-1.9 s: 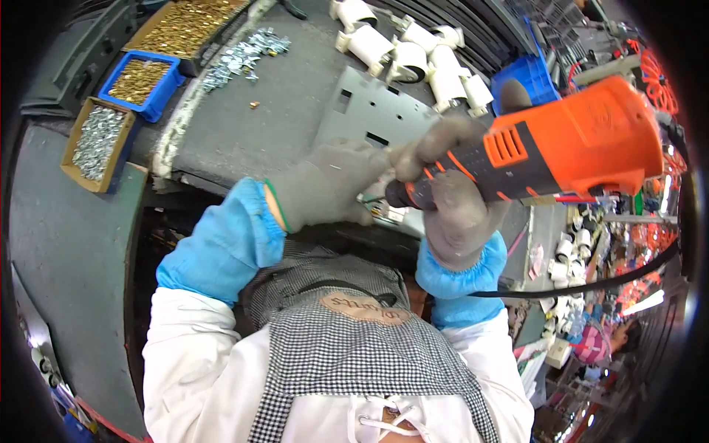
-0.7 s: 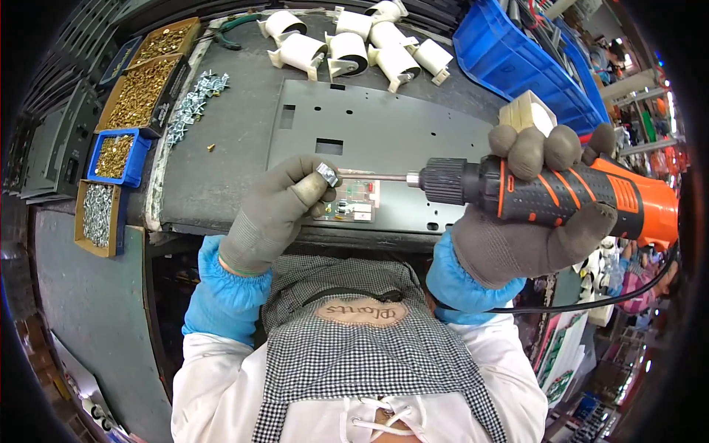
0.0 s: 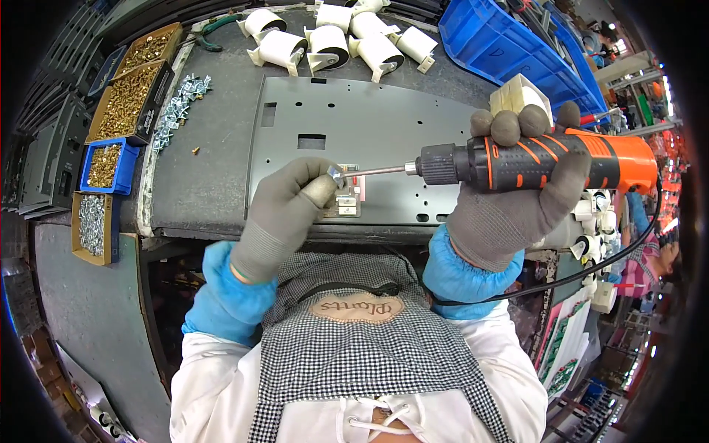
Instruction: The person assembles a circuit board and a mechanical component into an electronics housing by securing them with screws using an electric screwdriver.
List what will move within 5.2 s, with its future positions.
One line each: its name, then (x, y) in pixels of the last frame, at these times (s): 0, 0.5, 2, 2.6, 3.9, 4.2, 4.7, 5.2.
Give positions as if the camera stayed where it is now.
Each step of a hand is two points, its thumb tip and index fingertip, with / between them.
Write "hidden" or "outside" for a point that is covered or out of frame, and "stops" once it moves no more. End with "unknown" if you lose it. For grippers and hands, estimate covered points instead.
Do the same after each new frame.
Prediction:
orange and black electric screwdriver: (532, 163) (506, 121) (389, 43) (608, 181) (584, 207) stops
white cylindrical capacitor with bracket: (281, 49) (281, 49) (281, 49) (281, 49) (447, 163) (450, 197) (449, 184) (458, 195)
left hand: (328, 186)/(335, 178) (311, 182)/(318, 157) (334, 188)/(334, 176) (316, 155)/(314, 125) (438, 196)/(423, 138) (436, 237)/(419, 160) (441, 219)/(443, 154) (455, 225)/(474, 175)
right hand: (590, 174)/(570, 110) (476, 132)/(490, 51) (313, 120)/(323, 58) (621, 221)/(593, 95) (561, 199)/(585, 180) stops

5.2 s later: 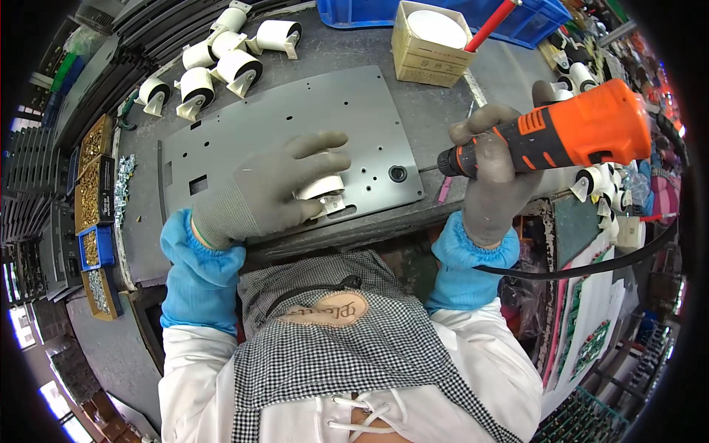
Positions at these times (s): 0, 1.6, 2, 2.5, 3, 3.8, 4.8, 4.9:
orange and black electric screwdriver: (543, 138) (528, 122) (532, 116) (605, 180) (543, 232) (515, 237) (563, 236) (565, 236)
handful of brass screws: hidden hidden hidden (86, 200) (283, 237) (322, 241) hidden hidden
left hand: (331, 223)/(341, 155) (106, 189)/(94, 179) (105, 194)/(104, 187) (76, 198)/(78, 187) (263, 210)/(299, 204) (308, 226)/(337, 229) (301, 252)/(321, 250) (301, 252)/(323, 248)
right hand: (475, 134)/(528, 91) (488, 118)/(486, 102) (516, 104)/(506, 101) (621, 169)/(591, 137) (609, 294)/(606, 134) (560, 292)/(570, 145) (596, 284)/(613, 180) (601, 282)/(615, 182)

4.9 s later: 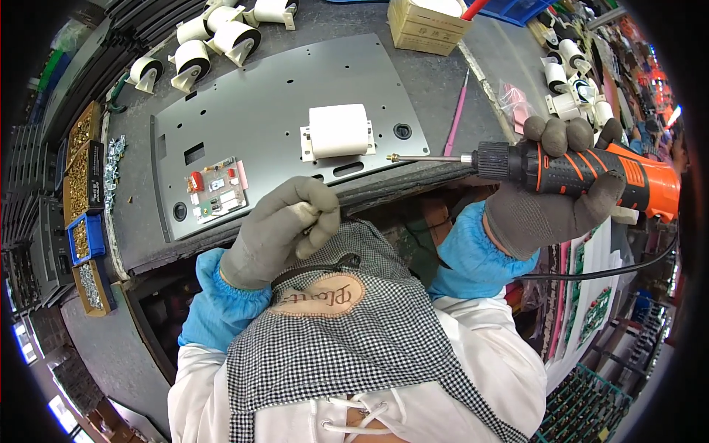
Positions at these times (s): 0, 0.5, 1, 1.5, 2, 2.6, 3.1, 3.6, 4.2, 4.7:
orange and black electric screwdriver: (576, 174) (564, 115) (500, 29) (493, 27) (496, 40) (464, 7) outside outside (482, 2) (486, 70)
white cylindrical capacitor with bracket: (338, 131) (338, 131) (340, 133) (343, 134) (343, 134) (350, 138) (349, 138) (350, 142) stops
left hand: (310, 208)/(334, 202) (323, 175)/(301, 100) (335, 173)/(319, 119) (343, 173)/(326, 120) (346, 173)/(330, 119) (310, 173)/(308, 133) (309, 173)/(307, 134) (308, 177)/(306, 140) (279, 152)/(283, 118) (273, 156)/(301, 145)
right hand: (616, 212)/(613, 125) (570, 108)/(563, 69) (431, 44)/(426, 21) (389, 53)/(421, 30) (406, 54)/(442, 23) (386, 38)/(402, 20) (381, 28)/(378, 11) (376, 36)/(390, 25) (460, 19)/outside (563, 67)/outside

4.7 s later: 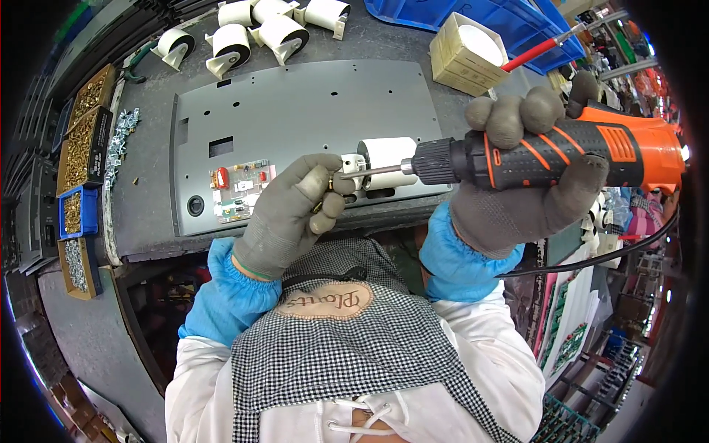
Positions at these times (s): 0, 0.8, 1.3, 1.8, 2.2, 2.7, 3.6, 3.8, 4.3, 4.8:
orange and black electric screwdriver: (548, 155) (528, 127) (462, 84) (424, 68) (424, 76) (466, 70) (465, 82) (426, 39) (410, 36) (530, 147)
handful of brass screws: (329, 188) (325, 201) (322, 208) (319, 228) (319, 219) (319, 221) (337, 221) (324, 233) (321, 225) (336, 207)
left hand: (317, 170)/(342, 163) (328, 192)/(322, 162) (321, 213)/(338, 188) (320, 190)/(342, 190) (310, 190)/(333, 179) (309, 178)/(336, 186) (340, 213)/(362, 207) (329, 199)/(355, 199) (312, 178)/(345, 184) (328, 181)/(354, 200)
right hand: (606, 178)/(577, 74) (552, 126)/(530, 57) (379, 128)/(436, 17) (351, 140)/(379, 23) (353, 119)/(374, 101) (398, 125)/(386, 83) (376, 104)/(421, 55) (361, 77)/(424, 8) (364, 71)/(392, 34) (555, 161)/(536, 69)

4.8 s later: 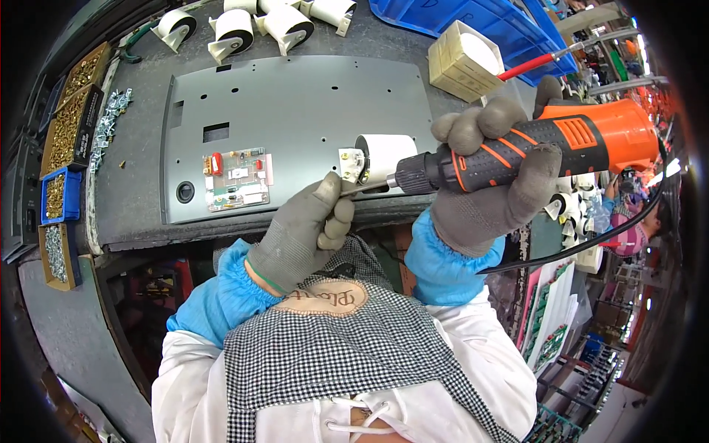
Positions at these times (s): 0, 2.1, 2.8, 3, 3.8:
orange and black electric screwdriver: (532, 150) (530, 89) (508, 200) (485, 175) (499, 172)
gray metal housing plate: (294, 125) (294, 125) (294, 125) (294, 125) (162, 45)
white cylindrical capacitor with bracket: (382, 157) (382, 157) (392, 161) (395, 162) (113, 184)
left hand: (328, 172)/(352, 193) (64, 123)/(51, 127) (372, 186)/(382, 120) (373, 187)/(392, 128) (162, 318)/(122, 252)
right hand: (557, 162)/(541, 82) (463, 113)/(470, 84) (509, 182)/(510, 165) (495, 158)/(491, 140) (343, 208)/(283, 152)

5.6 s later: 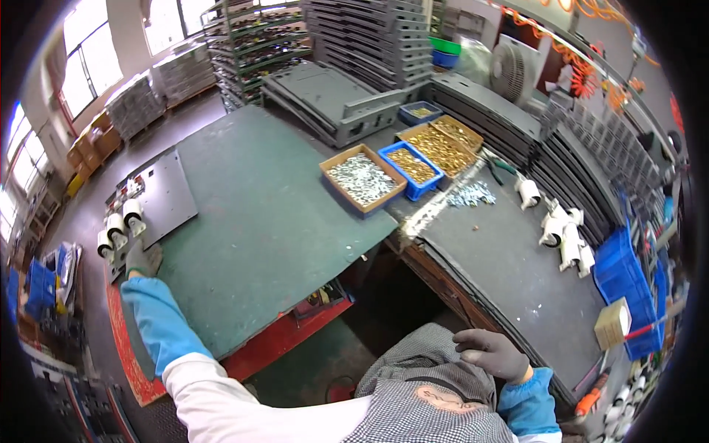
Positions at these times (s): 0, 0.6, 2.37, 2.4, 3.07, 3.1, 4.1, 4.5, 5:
gray metal housing plate: (155, 210) (231, 204) stops
white cylindrical capacitor with bracket: (133, 213) (192, 187) hidden hidden hidden hidden hidden hidden hidden
gray metal housing plate: hidden (608, 171) (602, 169) (603, 170) (603, 169) (604, 167) (621, 203) (622, 277) (588, 321)
left hand: (131, 235)/(139, 234) (478, 157)/(476, 148) (520, 249)/(520, 241) (520, 249)/(520, 241) (518, 243)/(516, 237) (519, 243)/(518, 238) (588, 215)/(590, 208) (605, 227)/(601, 224) (585, 297)/(596, 274)
right hand: (463, 358)/(456, 339) (523, 344)/(519, 321) (606, 213)/(609, 210) (606, 213)/(609, 209) (627, 212)/(624, 210) (628, 210)/(625, 208) (630, 293)/(624, 268) (622, 322)/(628, 296) (568, 362)/(561, 350)

